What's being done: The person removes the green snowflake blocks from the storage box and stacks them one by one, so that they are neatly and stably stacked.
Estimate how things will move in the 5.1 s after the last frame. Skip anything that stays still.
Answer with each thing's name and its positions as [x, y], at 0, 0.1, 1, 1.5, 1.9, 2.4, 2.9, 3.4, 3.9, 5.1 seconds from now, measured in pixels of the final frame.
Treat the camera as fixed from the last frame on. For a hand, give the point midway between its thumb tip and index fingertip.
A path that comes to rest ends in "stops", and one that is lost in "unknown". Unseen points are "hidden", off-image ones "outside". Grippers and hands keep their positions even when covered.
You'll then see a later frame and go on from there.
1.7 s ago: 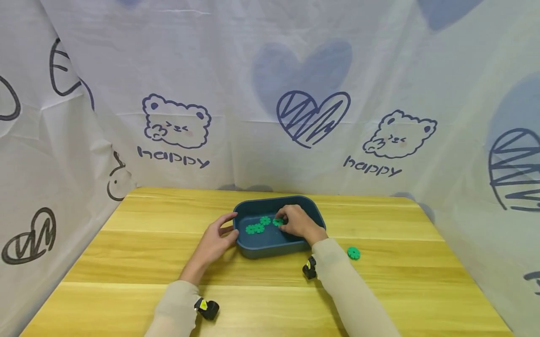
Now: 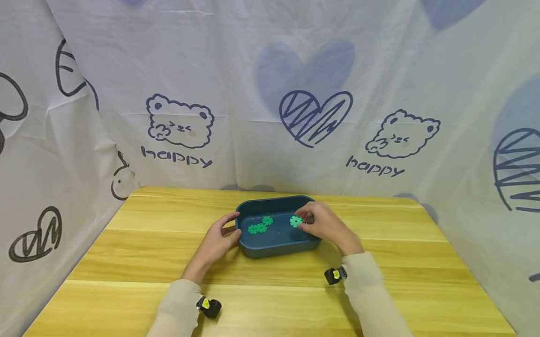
green snowflake block: [295, 221] [303, 223] [343, 238] [349, 243] [354, 247] [355, 249] [356, 251] [356, 251] [356, 251] hidden
right hand: [293, 220] [300, 222] [338, 236] [344, 241] [348, 244] [350, 246] [349, 247] [349, 247] [349, 247] [298, 218]

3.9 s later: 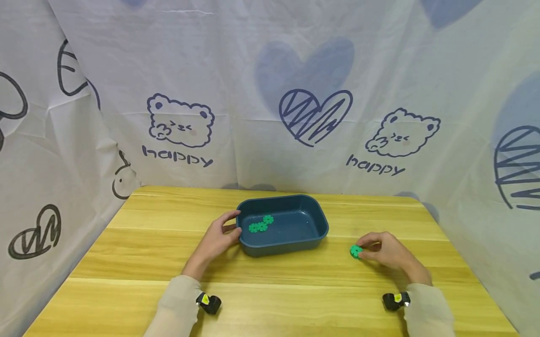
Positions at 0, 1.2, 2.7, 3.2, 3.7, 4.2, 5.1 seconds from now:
green snowflake block: [262, 227] [262, 227] [263, 232] [263, 231] [265, 231] [266, 231] [287, 220]
right hand: [349, 246] [298, 217] [262, 227] [262, 228] [262, 227] [263, 228] [284, 218]

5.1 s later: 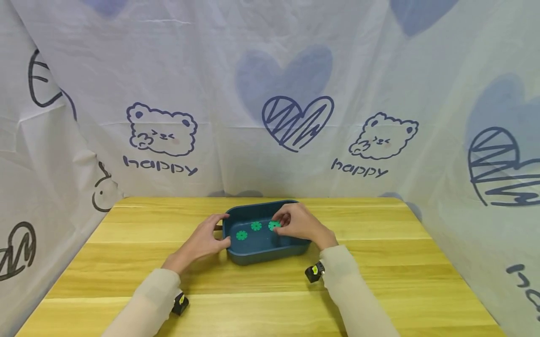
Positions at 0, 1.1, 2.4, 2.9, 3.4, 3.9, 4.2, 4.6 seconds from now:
green snowflake block: [274, 226] [333, 238] [343, 252] stops
right hand: [271, 224] [327, 237] [337, 248] [336, 248] [336, 249] [335, 249] [336, 249] [326, 234]

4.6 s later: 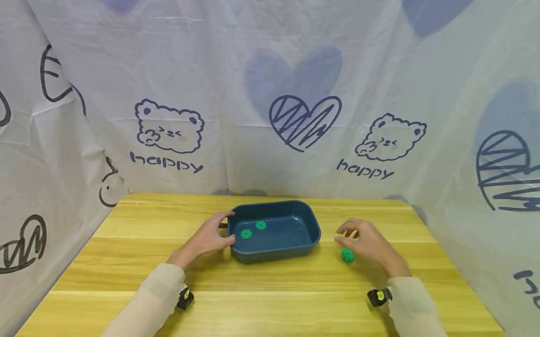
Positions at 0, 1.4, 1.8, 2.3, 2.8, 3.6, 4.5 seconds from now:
green snowflake block: [261, 225] [260, 225] [263, 230] [266, 233] [268, 234] [284, 227] [325, 235]
right hand: [330, 234] [260, 225] [261, 226] [264, 228] [266, 229] [283, 226] [322, 233]

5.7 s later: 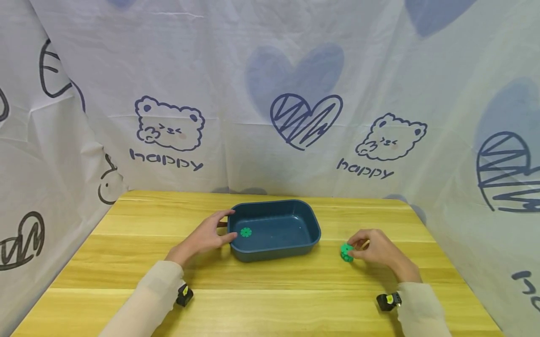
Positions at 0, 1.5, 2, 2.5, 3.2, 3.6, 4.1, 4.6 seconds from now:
right hand: [342, 246] [343, 248] [343, 249] [343, 248] [316, 229] [287, 222] [264, 226] [248, 230]

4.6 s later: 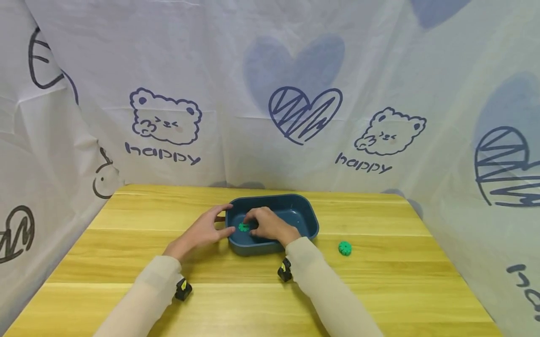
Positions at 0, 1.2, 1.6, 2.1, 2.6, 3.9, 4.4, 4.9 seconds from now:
green snowflake block: [243, 227] [254, 230] [266, 224] [287, 221] [310, 224] [345, 244] [345, 246] hidden
right hand: [246, 225] [254, 226] [265, 221] [285, 220] [308, 223] [341, 240] [341, 241] unknown

